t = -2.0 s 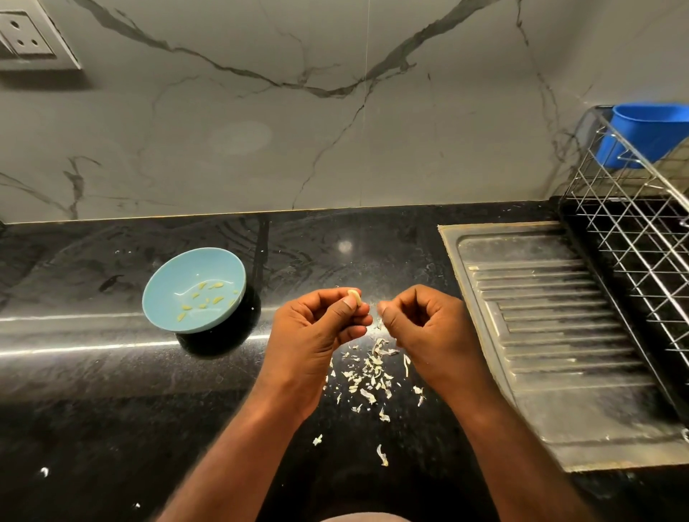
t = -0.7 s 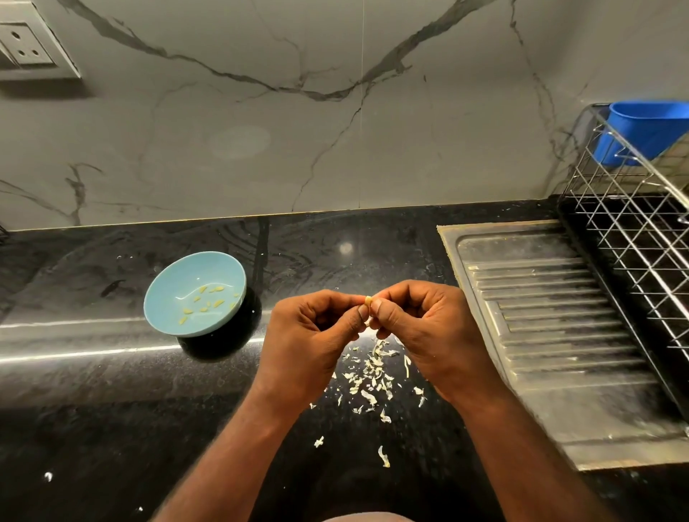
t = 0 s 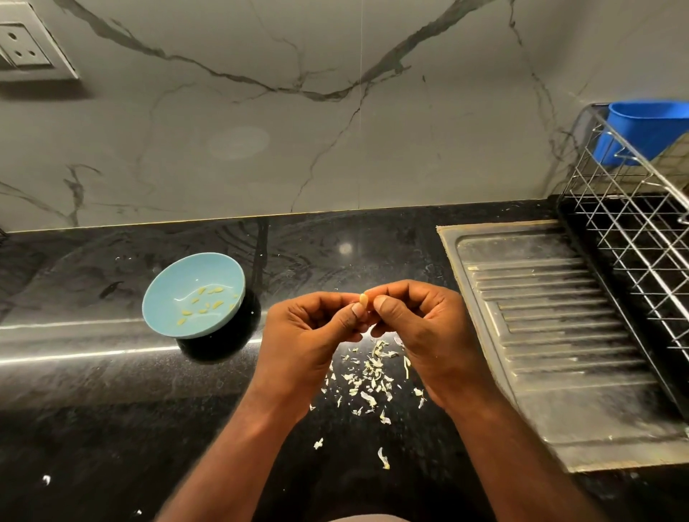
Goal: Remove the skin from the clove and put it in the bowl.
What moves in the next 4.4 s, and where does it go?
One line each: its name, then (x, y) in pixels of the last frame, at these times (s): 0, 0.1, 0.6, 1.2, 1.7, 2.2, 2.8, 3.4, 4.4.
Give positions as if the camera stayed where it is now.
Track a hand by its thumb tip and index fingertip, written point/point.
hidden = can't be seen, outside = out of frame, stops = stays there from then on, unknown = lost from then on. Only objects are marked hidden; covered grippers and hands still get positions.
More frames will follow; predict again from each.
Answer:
small garlic clove: (364, 300) (366, 303) (363, 307) (350, 289) (360, 301) (362, 306) (361, 302) (362, 306) (351, 294)
left hand: (366, 311)/(367, 300) (368, 314)/(369, 306) (368, 315)/(368, 307) (349, 296)/(356, 292) (364, 311)/(366, 303) (364, 310)/(369, 303) (355, 305)/(361, 298) (360, 307)/(364, 301) (347, 296)/(359, 297)
right hand: (373, 296)/(365, 299) (367, 301)/(365, 304) (363, 305)/(363, 309) (366, 298)/(366, 311) (363, 303)/(361, 302) (360, 308)/(362, 316) (357, 305)/(359, 306) (357, 307)/(359, 311) (378, 300)/(386, 307)

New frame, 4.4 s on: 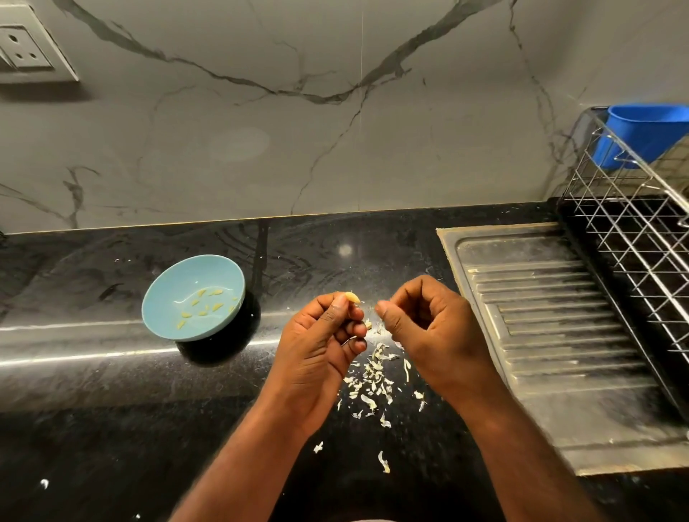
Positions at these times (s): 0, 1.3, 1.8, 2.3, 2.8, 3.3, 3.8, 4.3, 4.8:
small garlic clove: (352, 298) (357, 300) (360, 304) (360, 309) (362, 314) (373, 313) (372, 310) (364, 309) (364, 321)
left hand: (347, 300)/(360, 300) (346, 299)/(361, 294) (352, 306)/(357, 299) (360, 312)/(362, 305) (367, 316)/(364, 310) (354, 313)/(358, 311) (379, 325)/(369, 304) (371, 318)/(343, 275) (370, 327)/(347, 270)
right hand: (379, 303)/(387, 310) (377, 296)/(365, 295) (364, 310)/(367, 303) (363, 311)/(357, 300) (364, 309)/(364, 310) (387, 296)/(382, 309) (374, 298)/(374, 310) (379, 299)/(381, 309) (365, 320)/(359, 319)

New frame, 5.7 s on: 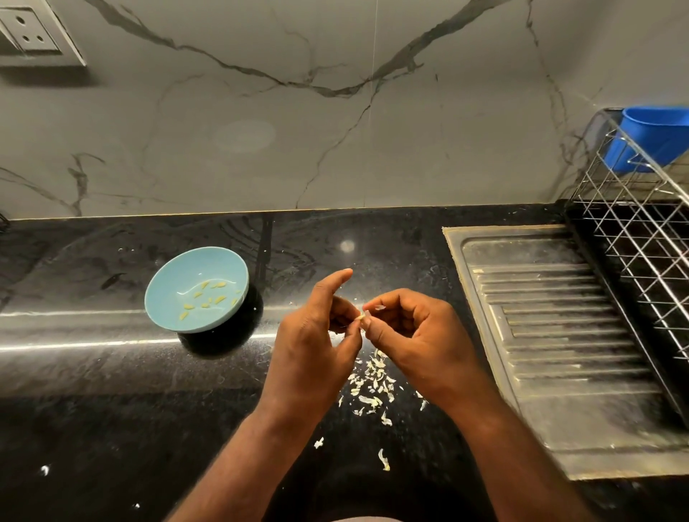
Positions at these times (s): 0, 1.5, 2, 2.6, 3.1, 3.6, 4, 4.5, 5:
small garlic clove: (363, 315) (359, 305) (357, 303) (348, 303) (322, 318) (325, 328) (253, 293) (213, 301) (213, 301)
left hand: (366, 328)/(351, 265) (359, 309)/(336, 262) (353, 308)/(337, 269) (342, 304)/(327, 269) (324, 316)/(304, 292) (319, 331)/(312, 315) (284, 336)/(279, 328) (268, 330)/(284, 336) (356, 333)/(347, 343)
right hand: (363, 319)/(363, 313) (359, 307)/(361, 311) (365, 302)/(362, 303) (360, 312)/(353, 302) (361, 341)/(345, 339) (321, 336)/(321, 310) (253, 294)/(257, 278) (269, 289)/(267, 289) (378, 334)/(388, 339)

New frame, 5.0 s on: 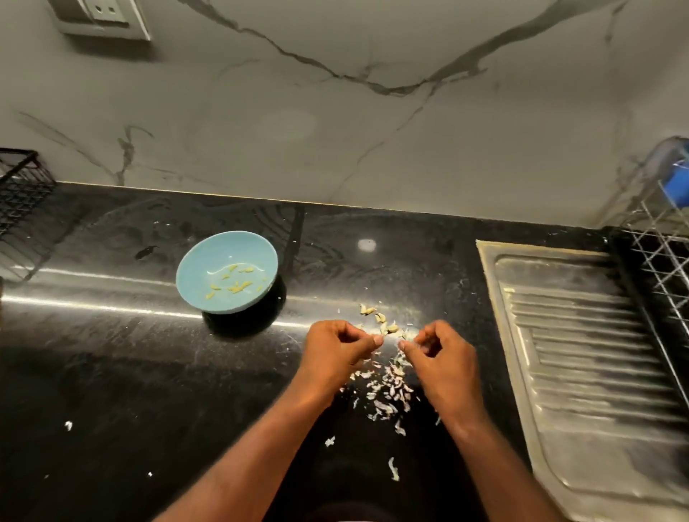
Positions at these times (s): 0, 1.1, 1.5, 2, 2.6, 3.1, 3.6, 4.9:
slender garlic clove: (392, 329) (392, 305) (393, 297) (413, 323) (432, 306) (445, 304) (459, 291) (453, 294)
left hand: (381, 337)/(370, 346) (369, 331)/(374, 337) (372, 316)/(370, 327) (411, 326)/(413, 323) (428, 306)/(431, 308) (443, 300)/(451, 304) (447, 287)/(455, 282) (436, 290)/(454, 291)
right hand: (402, 341)/(413, 348) (385, 318)/(379, 323) (387, 296)/(383, 302) (413, 322)/(411, 327) (430, 303)/(432, 309) (436, 298)/(444, 310) (459, 288)/(453, 296) (472, 303)/(462, 307)

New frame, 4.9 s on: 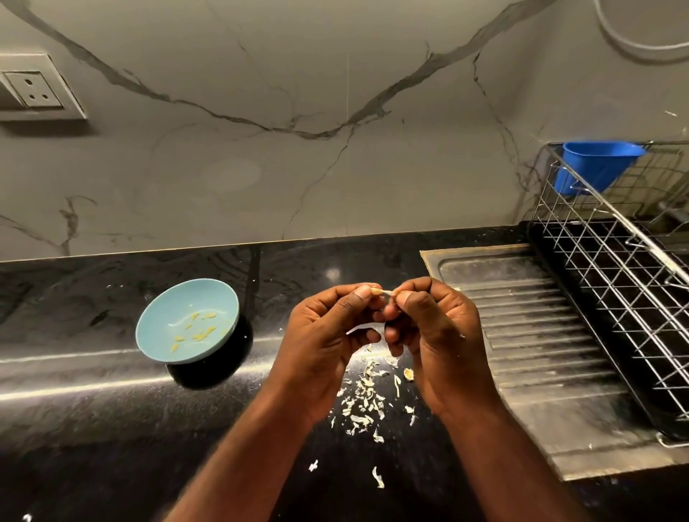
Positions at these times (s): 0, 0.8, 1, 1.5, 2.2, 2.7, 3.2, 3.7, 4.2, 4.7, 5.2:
slender garlic clove: (379, 293) (364, 289) (365, 285) (374, 291) (375, 296) (370, 299) (371, 300) (374, 299) (368, 301) (366, 302) (366, 307)
left hand: (368, 293)/(384, 292) (359, 294)/(369, 288) (359, 290)/(371, 284) (373, 298)/(377, 295) (381, 300)/(379, 297) (379, 300)/(374, 305) (381, 307)/(376, 311) (382, 299)/(373, 294) (371, 303)/(372, 299) (373, 302)/(374, 303) (373, 305)/(371, 309)
right hand: (396, 298)/(392, 303) (388, 296)/(388, 293) (381, 295)/(381, 291) (380, 297)/(374, 289) (382, 299)/(375, 301) (378, 303)/(378, 288) (380, 306)/(373, 295) (377, 303)/(376, 289) (373, 310)/(368, 293) (374, 306)/(366, 294) (374, 310)/(362, 303)

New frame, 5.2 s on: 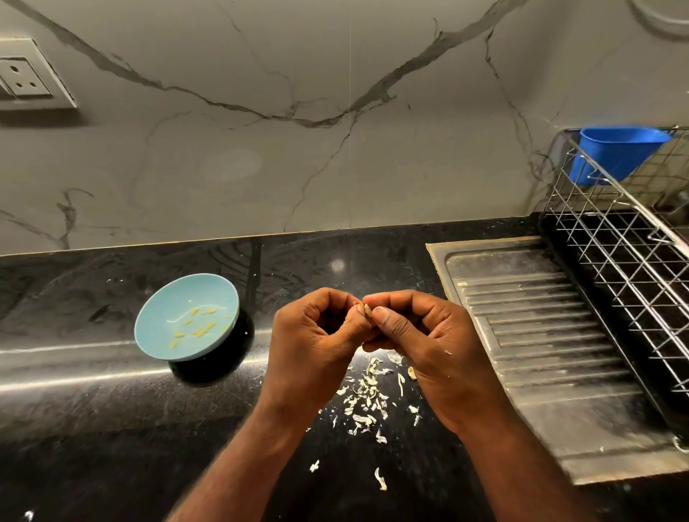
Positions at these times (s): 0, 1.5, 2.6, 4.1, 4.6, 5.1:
slender garlic clove: (367, 310) (276, 331) hidden hidden hidden hidden
left hand: (375, 308)/(373, 312) (302, 378)/(315, 378) (318, 389)/(311, 380) (313, 342)/(311, 342) (345, 355)/(346, 347) (339, 355)/(347, 354)
right hand: (377, 313)/(364, 305) (284, 322)/(275, 311) (361, 355)/(353, 351) (360, 348)/(358, 341) (356, 357)/(355, 353) (343, 359)/(345, 361)

